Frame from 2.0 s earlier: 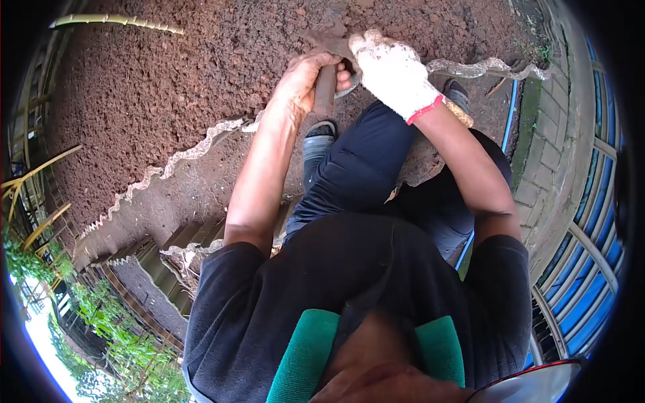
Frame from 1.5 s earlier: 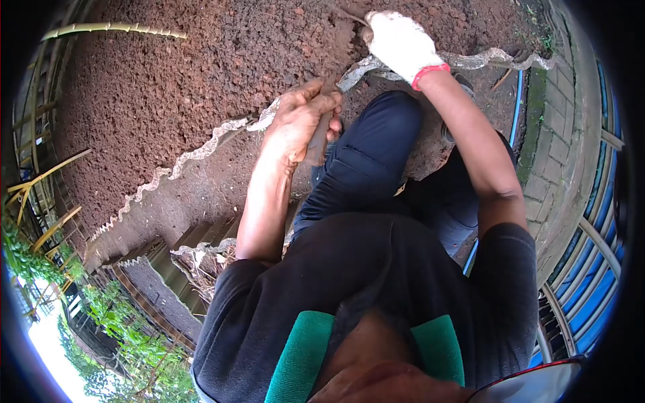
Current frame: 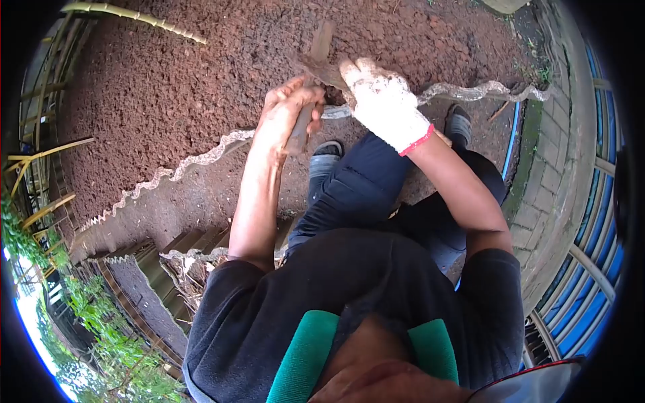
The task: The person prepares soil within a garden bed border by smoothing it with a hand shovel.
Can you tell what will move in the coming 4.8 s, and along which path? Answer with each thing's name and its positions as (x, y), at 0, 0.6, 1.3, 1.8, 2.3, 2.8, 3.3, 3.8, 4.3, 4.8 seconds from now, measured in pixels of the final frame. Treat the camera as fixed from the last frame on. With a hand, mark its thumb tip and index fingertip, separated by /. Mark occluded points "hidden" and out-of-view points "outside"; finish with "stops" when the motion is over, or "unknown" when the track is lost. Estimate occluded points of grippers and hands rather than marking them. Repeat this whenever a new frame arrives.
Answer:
narrow muddy hand shovel: (311, 86) (310, 82) (319, 90) (336, 92) (317, 78) (325, 61) (332, 66) (322, 70) (341, 70) (339, 67)
flat bamboo slat: (373, 99) (387, 95) (392, 91) (393, 66) (397, 68) (396, 90) (391, 65) (379, 107) (412, 54) (390, 100)
left hand: (318, 98)/(323, 79) (314, 79)/(320, 76) (332, 106)/(333, 97) (338, 102)/(339, 89) (327, 96)/(324, 90) (322, 100)/(310, 79) (340, 101)/(325, 94) (332, 93)/(327, 64) (335, 93)/(335, 66) (318, 58)/(332, 62)
right hand: (358, 75)/(363, 69) (364, 83)/(362, 67) (367, 72)/(370, 64) (377, 62)/(378, 54) (379, 60)/(383, 44) (380, 67)/(380, 52) (371, 66)/(375, 50) (359, 91)/(357, 77) (399, 57)/(404, 47) (367, 94)/(365, 72)

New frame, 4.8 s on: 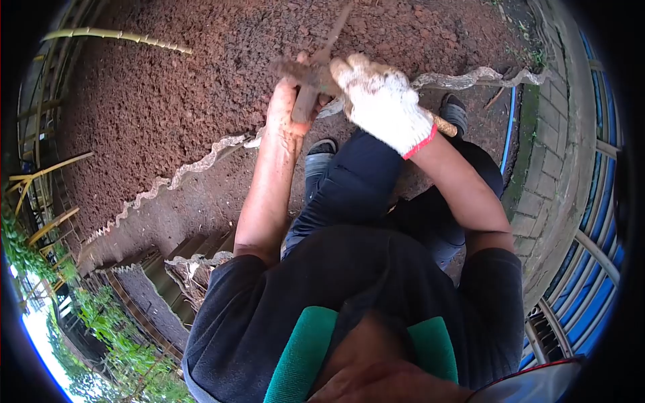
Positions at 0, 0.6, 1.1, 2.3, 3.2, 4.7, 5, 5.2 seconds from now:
narrow muddy hand shovel: (319, 66) (295, 46) (357, 45) (348, 75) (342, 61) hidden (342, 60) (343, 61)
flat bamboo slat: (371, 96) (381, 21) (400, 103) (426, 198) (503, 154) hidden hidden (455, 245)
small reddish trowel: hidden hidden hidden (504, 152) (504, 152) hidden hidden (454, 239)
thin twig: (494, 98) (494, 98) (494, 98) (494, 98) (494, 98) hidden hidden (463, 217)
left hand: (296, 60)/(312, 62) (287, 41)/(310, 30) (365, 66)/(365, 28) (349, 77)/(354, 70) (332, 76)/(339, 69) unknown
right hand: (347, 91)/(343, 69) (367, 25)/(380, 11) (379, 33)/(384, 35) (445, 208)/(451, 202) (502, 162)/(502, 167) unknown

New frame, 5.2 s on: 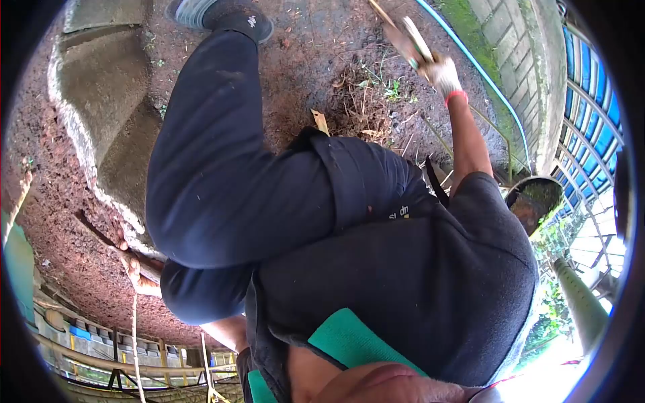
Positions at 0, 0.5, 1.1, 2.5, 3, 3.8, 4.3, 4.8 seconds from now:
narrow muddy hand shovel: (119, 249) (119, 250) (118, 248) hidden hidden hidden hidden (23, 171)
flat bamboo slat: (418, 40) (441, 91) stops
small reddish trowel: (405, 48) (429, 94) (429, 94) hidden hidden hidden hidden hidden
thin twig: (382, 13) (422, 39) (422, 39) (422, 39) (422, 39) hidden hidden hidden
clump of dry weeds: (363, 101) (362, 100) (329, 103) hidden (354, 135) stops
left hand: (143, 265)/(133, 255) (149, 280)/(137, 272) (138, 266)/(127, 261) (96, 108)/(79, 114) (97, 98)/(70, 98) (97, 100)/(76, 99) (55, 109)/(62, 115) (51, 118)/(65, 129)
right hand: (419, 68)/(423, 61) (376, 85)/(394, 71) (342, 116)/(345, 98) unknown

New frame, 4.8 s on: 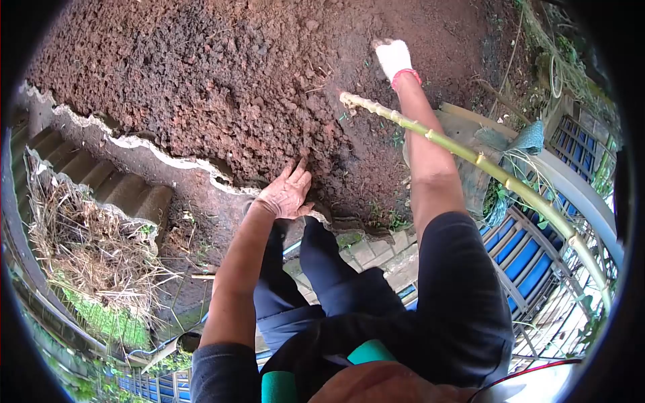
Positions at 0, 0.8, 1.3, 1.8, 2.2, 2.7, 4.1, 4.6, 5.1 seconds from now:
narrow muddy hand shovel: (380, 40) (392, 88) (381, 83) (399, 146) (374, 83) (372, 107) (371, 74) (370, 102) (359, 92)
left hand: (311, 208)/(305, 177) (303, 180)/(293, 153) (273, 168)/(249, 151) (270, 168)/(251, 152) (221, 205)/(192, 205) (193, 206)/(172, 209) (192, 221)/(175, 225) (183, 215)/(174, 219) (189, 214)/(183, 213)
right hand: (375, 41)/(378, 42) (387, 77)/(391, 70) (383, 60)/(381, 67) (396, 116)/(399, 116) (381, 66)/(386, 68) (389, 78)/(399, 83) (373, 49)/(386, 54) (373, 82)/(388, 69) (361, 73)/(373, 68)

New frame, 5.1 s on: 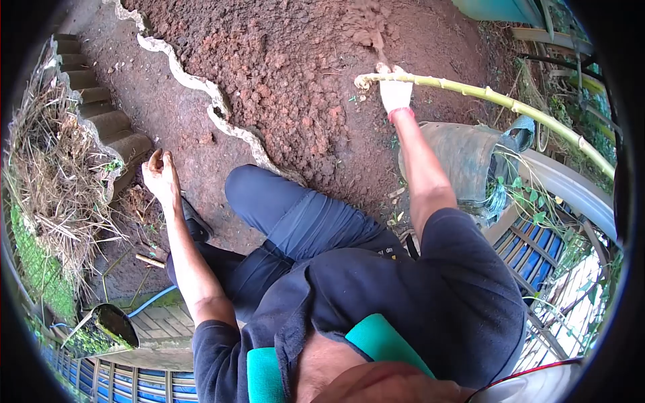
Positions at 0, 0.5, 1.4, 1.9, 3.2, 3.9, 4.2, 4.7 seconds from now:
narrow muddy hand shovel: (382, 58) (397, 85) (394, 84) (397, 63) (397, 63) (397, 63) (397, 63) (392, 100)
left hand: (165, 152)/(159, 150) (163, 149)/(157, 148) (177, 141)/(174, 139) (208, 98)/(199, 104) (206, 95)/(204, 111) (200, 94)/(204, 112) (205, 92)/(204, 112) (209, 98)/(198, 104)
right hand: (377, 69)/(387, 70) (401, 90)/(407, 102) (386, 97)/(397, 104) (371, 35)/(377, 39) (405, 11)/(405, 13) (385, 49)/(379, 47) (426, 37)/(431, 38) (383, 126)/(395, 114)

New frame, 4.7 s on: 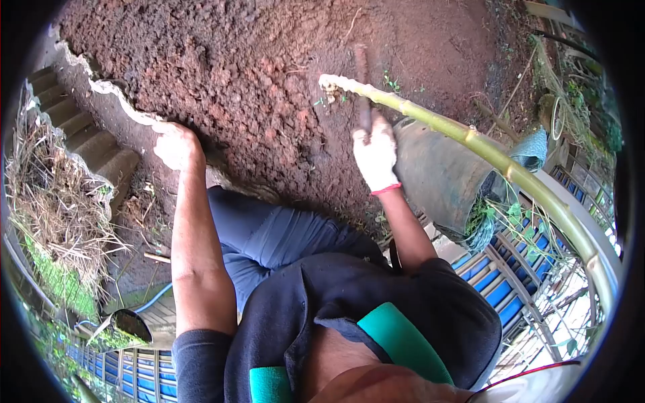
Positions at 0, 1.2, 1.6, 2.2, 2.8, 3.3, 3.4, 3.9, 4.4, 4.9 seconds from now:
narrow muddy hand shovel: (364, 103) (374, 75) (387, 85) (385, 78) (389, 87) (384, 49) (375, 39) (368, 35) (386, 31) (376, 20)
right hand: (359, 128)/(375, 112) (375, 71)/(379, 79) (385, 94)/(395, 99) (379, 62)/(377, 69) (376, 91)/(378, 99) (383, 53)/(389, 54) (373, 50)/(382, 51) (373, 45)/(378, 45) (380, 53)/(389, 54) (376, 42)/(385, 45)

